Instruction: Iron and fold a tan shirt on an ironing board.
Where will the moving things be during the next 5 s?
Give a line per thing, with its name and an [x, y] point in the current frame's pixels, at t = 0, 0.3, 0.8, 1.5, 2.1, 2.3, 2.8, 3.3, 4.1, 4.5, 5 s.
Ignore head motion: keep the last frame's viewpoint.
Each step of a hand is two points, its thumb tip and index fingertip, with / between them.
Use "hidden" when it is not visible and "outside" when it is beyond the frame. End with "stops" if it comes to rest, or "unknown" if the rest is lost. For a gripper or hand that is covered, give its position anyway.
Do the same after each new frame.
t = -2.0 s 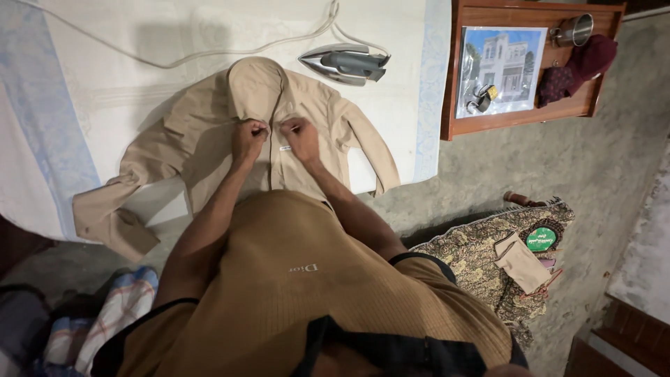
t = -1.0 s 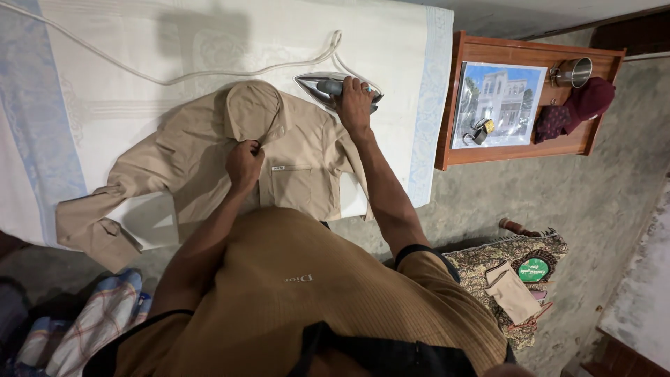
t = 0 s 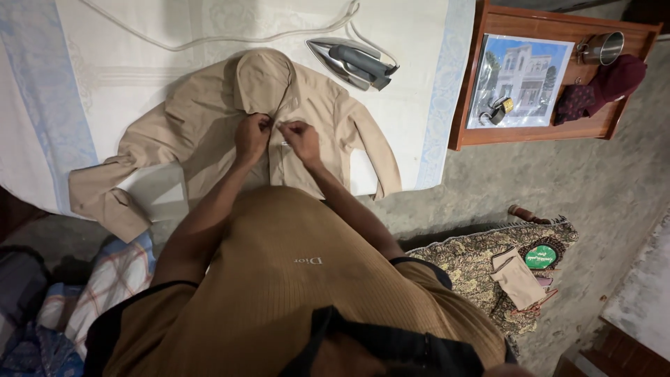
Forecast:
left hand: [271, 124]/[270, 119] [269, 125]/[267, 123] [268, 126]/[269, 124] [268, 129]/[270, 130] [265, 125]/[267, 126] [266, 123]/[266, 129] [264, 121]/[263, 125] [260, 121]/[258, 125] [265, 129]/[265, 135] [267, 129]/[269, 133] [259, 126]/[254, 123]
right hand: [279, 124]/[284, 129] [279, 125]/[280, 129] [275, 129]/[280, 127] [276, 133]/[277, 129] [271, 130]/[270, 129] [267, 127]/[269, 124] [268, 127]/[269, 126] [269, 129]/[270, 128] [270, 133]/[270, 133] [276, 126]/[273, 128] [278, 122]/[281, 125]

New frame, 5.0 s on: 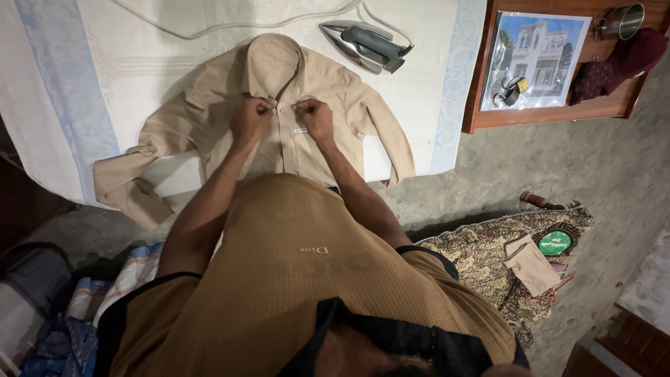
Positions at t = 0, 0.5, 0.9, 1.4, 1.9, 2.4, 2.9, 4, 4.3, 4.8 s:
tan long-sleeved shirt: [276, 128] [276, 126] [275, 116] [276, 118] [280, 141] [279, 148] [258, 156] [283, 208] [270, 200] [224, 197]
gray electric iron with white cord: [364, 46] [364, 46] [365, 20] outside stops
left hand: [274, 112]/[269, 109] [201, 80]/[180, 58] [211, 38]/[197, 15] [210, 85]/[195, 64] [206, 106]/[199, 91] [266, 144]/[264, 146] [286, 181]/[281, 171] [232, 248]/[233, 205] [192, 273]/[201, 228] [68, 219]/[87, 188]
right hand: [293, 107]/[295, 110] [356, 72]/[366, 60] [367, 33]/[372, 34] [339, 84]/[357, 62] [366, 110]/[366, 109] [351, 161]/[351, 155] [302, 222]/[295, 210] [414, 204]/[403, 189] [403, 184]/[386, 170] [409, 164]/[397, 153]

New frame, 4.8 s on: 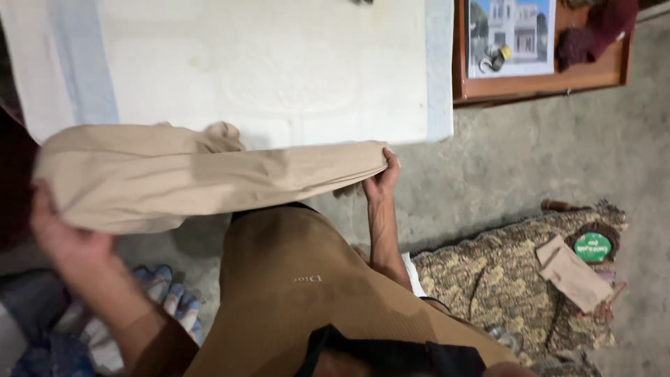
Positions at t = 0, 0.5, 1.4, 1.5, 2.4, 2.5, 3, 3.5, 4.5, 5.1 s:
tan long-sleeved shirt: [194, 176] outside [269, 71] [271, 70] [263, 80] [262, 78] [253, 71] [263, 69] [268, 71] [267, 92]
left hand: [37, 184]/[61, 161] outside [186, 159]/[183, 153] [178, 160]/[172, 152] [180, 163]/[178, 172] [165, 150]/[172, 160] [202, 150]/[200, 138] [191, 127]/[205, 133] [173, 130]/[180, 126] [147, 179]/[143, 178]
right hand: [386, 151]/[374, 142] outside [377, 125]/[375, 126] [377, 129]/[372, 130] [369, 131]/[368, 126] [377, 132]/[372, 127] [274, 169]/[277, 143] [240, 137]/[248, 147] [248, 190]/[246, 191] [314, 145]/[309, 151]

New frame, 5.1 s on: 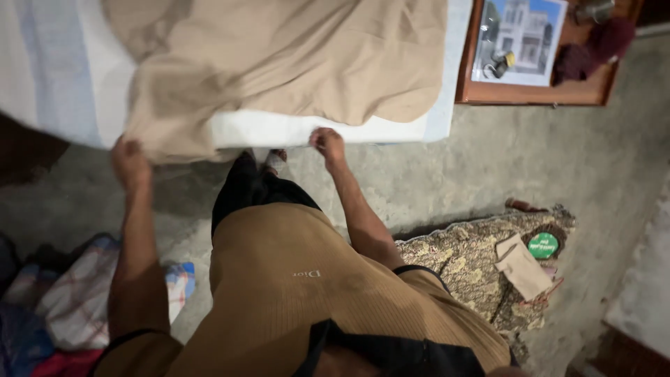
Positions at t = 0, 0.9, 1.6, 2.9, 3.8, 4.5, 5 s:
tan long-sleeved shirt: [277, 61] [274, 78] [256, 70] [264, 39] [271, 75] [271, 67] [276, 74]
left hand: [133, 138]/[127, 136] [133, 115]/[117, 114] [167, 53]/[139, 35] outside outside outside outside
right hand: [320, 127]/[314, 132] [373, 160]/[368, 163] [367, 4]/outside outside outside outside outside

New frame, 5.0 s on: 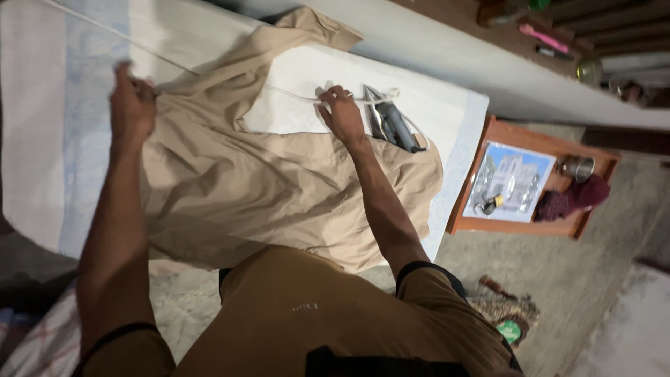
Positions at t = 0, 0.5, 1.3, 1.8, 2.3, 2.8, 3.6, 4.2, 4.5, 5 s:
tan long-sleeved shirt: [283, 191] [275, 194] [278, 195] [280, 201] [283, 209] [278, 207] [283, 206] [275, 202] [275, 195] [272, 184]
left hand: [145, 85]/[133, 65] [162, 88]/[159, 80] [237, 81]/[237, 64] [183, 182]/[179, 165] [246, 125]/[244, 118] [229, 94]/[221, 89] [260, 111]/[259, 99] [192, 82]/[172, 71] [181, 113]/[151, 92] [146, 95]/[136, 89]
right hand: [319, 108]/[321, 94] [381, 121]/[402, 110] [378, 102]/[391, 95] [271, 113]/[268, 89] [294, 58]/[304, 59] [286, 107]/[288, 100] [293, 94]/[291, 102] [318, 73]/[324, 58] [284, 139]/[282, 123] [311, 125]/[317, 118]

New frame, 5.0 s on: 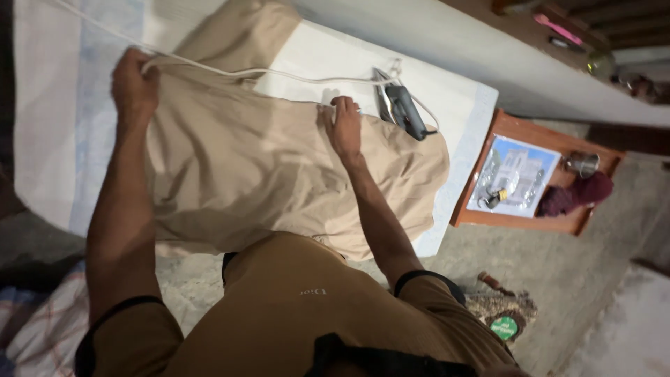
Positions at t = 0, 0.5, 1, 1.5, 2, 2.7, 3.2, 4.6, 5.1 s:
tan long-sleeved shirt: [283, 168] [297, 168] [286, 174] [286, 174] [286, 174] [286, 174] [286, 174] [322, 197] [347, 191]
gray electric iron with white cord: [401, 107] [401, 107] [403, 102] [405, 95] [325, 174] [309, 169] [321, 175] stops
left hand: [160, 70]/[150, 64] [227, 135]/[218, 122] [286, 183]/[285, 160] [256, 140]/[263, 120] [277, 109]/[287, 85] [281, 98]/[281, 90] [281, 112]/[287, 105] [406, 143]/[423, 129] unknown
right hand: [326, 109]/[332, 102] [383, 188]/[389, 185] [402, 106]/[413, 91] [401, 92]/[411, 76] [324, 173]/[326, 160] [300, 178]/[303, 166] [404, 197]/[412, 196] [414, 253]/[412, 245] [414, 252]/[411, 246]

